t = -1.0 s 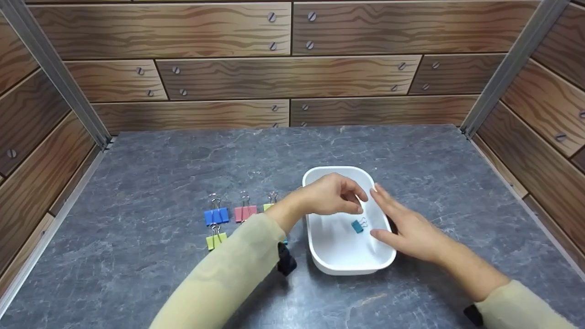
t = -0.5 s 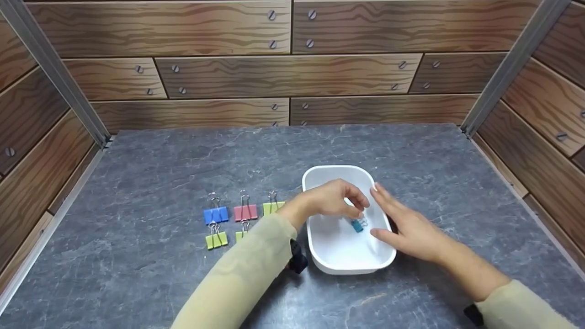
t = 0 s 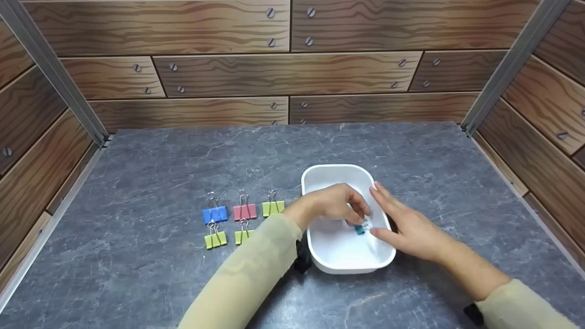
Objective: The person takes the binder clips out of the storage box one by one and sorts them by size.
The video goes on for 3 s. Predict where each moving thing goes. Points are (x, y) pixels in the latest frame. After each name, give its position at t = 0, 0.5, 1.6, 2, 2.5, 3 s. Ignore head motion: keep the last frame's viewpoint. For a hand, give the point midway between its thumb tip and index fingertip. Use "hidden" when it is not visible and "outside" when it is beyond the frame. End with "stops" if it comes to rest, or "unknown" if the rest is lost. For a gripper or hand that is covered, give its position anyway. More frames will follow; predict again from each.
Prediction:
small teal binder clip: (359, 229) (360, 230) (359, 221) (356, 197) (303, 197) (244, 229)
left hand: (370, 222) (371, 225) (371, 216) (367, 194) (314, 194) (258, 225)

